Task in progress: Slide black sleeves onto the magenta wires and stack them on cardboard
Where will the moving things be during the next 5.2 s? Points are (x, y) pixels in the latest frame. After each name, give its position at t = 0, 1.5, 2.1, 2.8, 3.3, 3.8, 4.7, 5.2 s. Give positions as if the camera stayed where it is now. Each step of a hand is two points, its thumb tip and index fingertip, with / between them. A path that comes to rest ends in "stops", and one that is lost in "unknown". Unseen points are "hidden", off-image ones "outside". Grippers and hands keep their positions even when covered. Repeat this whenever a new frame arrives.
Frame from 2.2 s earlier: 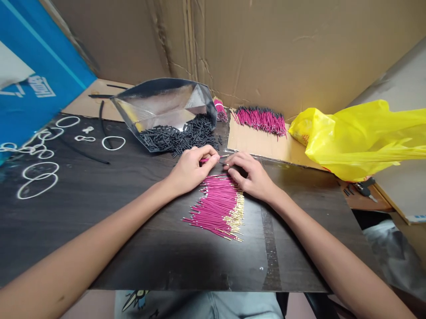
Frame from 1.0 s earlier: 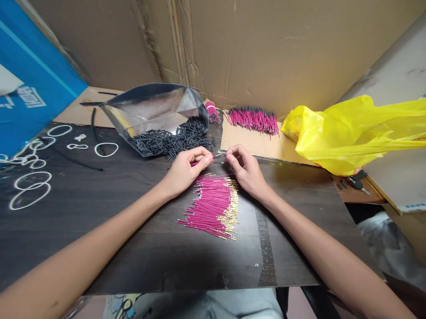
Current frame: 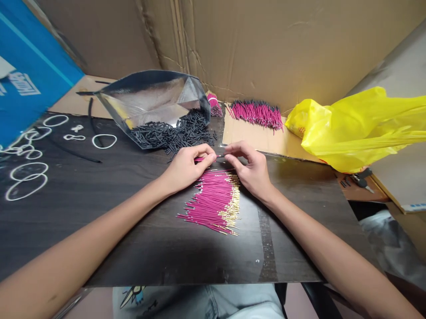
small bunch of magenta wires: (201, 159) (203, 155) (206, 160) (213, 161) (216, 159) (217, 159) (218, 158) (217, 162)
left hand: (218, 157)/(214, 163) (219, 152)/(214, 158) (219, 158)/(216, 166) (219, 159)/(216, 168) (219, 160)/(214, 170) (221, 160)/(215, 170) (219, 159)/(217, 166) (220, 163)/(218, 172)
right hand: (228, 157)/(225, 153) (227, 156)/(225, 152) (225, 158)/(225, 154) (225, 156)/(222, 158) (224, 155)/(219, 156) (225, 155)/(221, 157) (227, 154)/(222, 157) (224, 160)/(221, 161)

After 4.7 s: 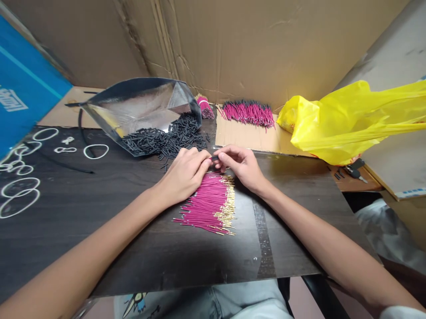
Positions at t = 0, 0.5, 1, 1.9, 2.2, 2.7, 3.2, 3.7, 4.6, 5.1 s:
small bunch of magenta wires: (210, 160) (209, 165) (203, 151) (250, 116) (259, 113) hidden hidden hidden hidden hidden
small bunch of magenta wires: hidden hidden hidden hidden hidden hidden hidden (214, 177) (205, 171) (208, 173)
left hand: (211, 162)/(210, 168) (213, 165)/(211, 174) (208, 151)/(213, 159) (192, 146)/(200, 142) (183, 146)/(194, 144) (186, 148)/(193, 152) (213, 182)/(211, 180) (216, 179)/(217, 183) (215, 171)/(214, 176) (217, 174)/(216, 179)
right hand: (217, 156)/(215, 159) (215, 163)/(214, 163) (204, 165)/(202, 159) (244, 120)/(244, 125) (259, 109)/(260, 109) (255, 114)/(254, 115) (223, 180)/(221, 175) (222, 177)/(223, 180) (223, 169)/(221, 169) (223, 170)/(220, 173)

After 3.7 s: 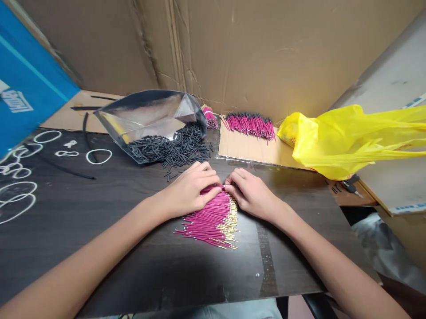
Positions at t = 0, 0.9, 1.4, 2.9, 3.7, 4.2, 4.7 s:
small bunch of magenta wires: (218, 187) (211, 181) (213, 183) (167, 145) (181, 153) (189, 165) (198, 177)
left hand: (221, 189)/(221, 193) (220, 181)/(218, 185) (222, 185)/(220, 189) (180, 144)/(182, 147) (188, 151)/(192, 155) (203, 167)/(204, 174) (212, 182)/(208, 190)
right hand: (227, 188)/(227, 190) (229, 180)/(227, 180) (228, 180)/(225, 183) (205, 163)/(203, 162) (208, 163)/(208, 166) (219, 179)/(222, 180) (226, 184)/(224, 186)

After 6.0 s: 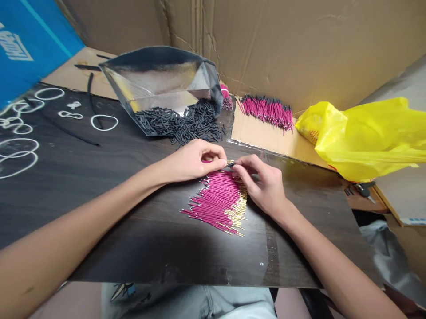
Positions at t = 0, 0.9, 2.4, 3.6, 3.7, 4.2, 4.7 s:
small bunch of magenta wires: (212, 159) (215, 158) (218, 160) (222, 161) (221, 160) (221, 153) (182, 114)
small black sleeves: (231, 165) (240, 162) (235, 168) (238, 164) (237, 164) hidden hidden
left hand: (229, 166)/(224, 172) (232, 165)/(225, 171) (234, 166)/(221, 174) (237, 164)/(227, 172) (236, 164)/(229, 172) (232, 158)/(227, 165) (193, 116)/(195, 124)
right hand: (237, 170)/(234, 169) (246, 166)/(241, 169) (240, 169)/(238, 171) (243, 165)/(241, 164) (243, 165)/(242, 165) (245, 162)/(241, 160) (210, 154)/(205, 158)

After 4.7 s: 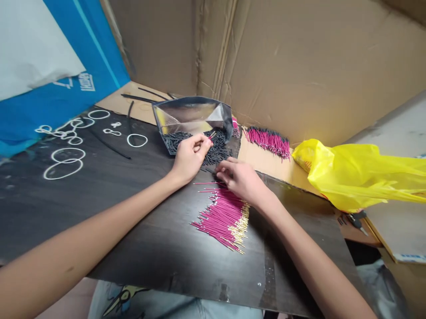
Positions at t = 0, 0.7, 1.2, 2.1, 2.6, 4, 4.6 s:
small bunch of magenta wires: (205, 141) (212, 152) (222, 177) (224, 180) (224, 182) (229, 180) (231, 179)
left hand: (213, 143)/(213, 149) (223, 153)/(221, 162) (235, 183)/(225, 189) (234, 187)/(227, 193) (235, 188)/(227, 195) (240, 185)/(234, 192) (243, 180)/(238, 188)
right hand: (221, 174)/(217, 176) (226, 175)/(227, 178) (245, 182)/(246, 178) (245, 187)/(245, 182) (242, 190)/(244, 187) (247, 183)/(242, 185) (245, 178)/(244, 181)

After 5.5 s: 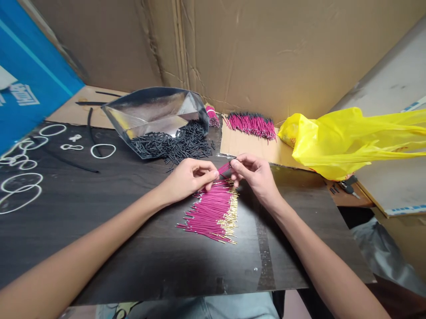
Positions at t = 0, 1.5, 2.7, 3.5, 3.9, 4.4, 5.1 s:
small bunch of magenta wires: (224, 170) (241, 142) (255, 126) hidden hidden hidden hidden
single magenta wire: hidden hidden (212, 174) (211, 170) (215, 166) (213, 170) (217, 165)
left hand: (222, 175)/(216, 185) (215, 162)/(219, 168) (196, 156)/(203, 159) (206, 175)/(201, 179) (204, 175)/(202, 175) (211, 169)/(210, 175) (211, 168)/(212, 169)
right hand: (230, 163)/(233, 168) (239, 141)/(241, 148) (257, 124)/(254, 125) (222, 172)/(222, 176) (222, 169)/(222, 172) (217, 171)/(216, 170) (222, 167)/(219, 161)

